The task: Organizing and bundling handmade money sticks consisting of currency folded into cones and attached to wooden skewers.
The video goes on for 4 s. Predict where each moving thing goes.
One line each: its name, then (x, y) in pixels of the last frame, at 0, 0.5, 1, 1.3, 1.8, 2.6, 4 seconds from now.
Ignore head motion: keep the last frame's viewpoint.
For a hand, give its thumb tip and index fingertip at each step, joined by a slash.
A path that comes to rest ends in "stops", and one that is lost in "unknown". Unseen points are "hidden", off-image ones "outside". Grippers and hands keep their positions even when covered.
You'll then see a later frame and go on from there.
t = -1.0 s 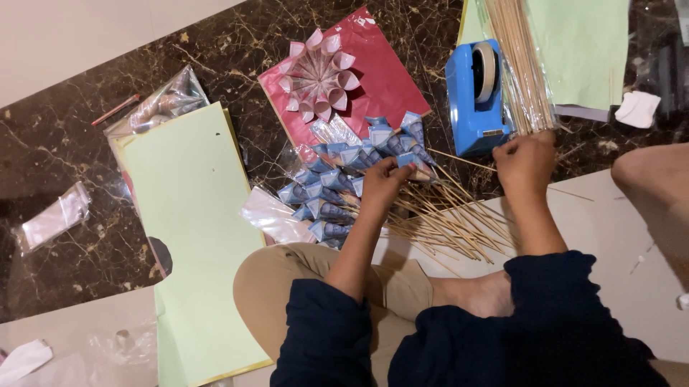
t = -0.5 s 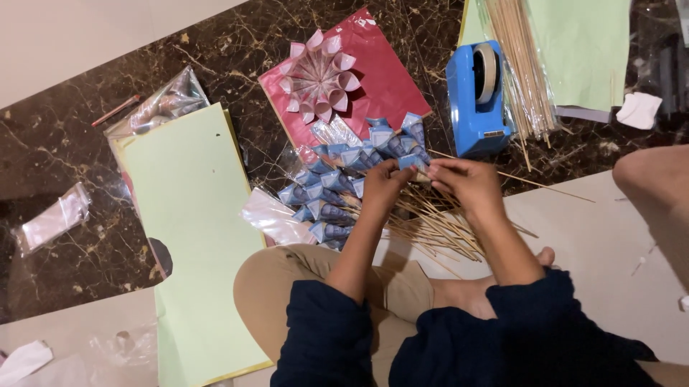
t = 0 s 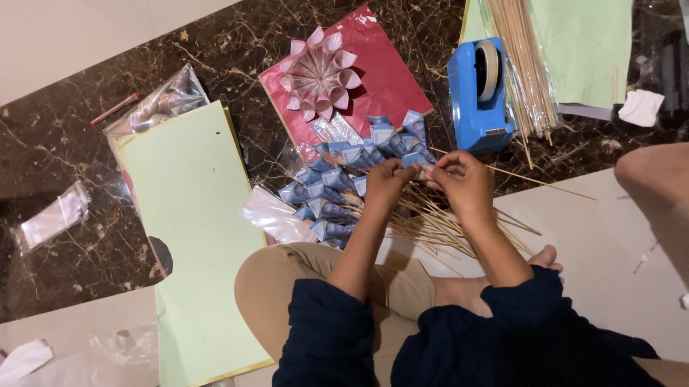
blue money cone on a wooden skewer: (426, 172) (425, 172) (421, 172) (415, 171) (401, 160) (381, 178) hidden
left hand: (412, 172)/(414, 172) (411, 169)/(414, 172) (409, 166)/(411, 167) (404, 163)/(405, 165) (376, 139)/(370, 144) (354, 183)/(357, 178) (389, 216)/(374, 206)
right hand: (430, 168)/(437, 163) (424, 171)/(425, 162) (420, 173)/(421, 159) (414, 186)/(416, 154) (457, 194)/(457, 190) (472, 190)/(472, 187) (405, 249)/(416, 175)

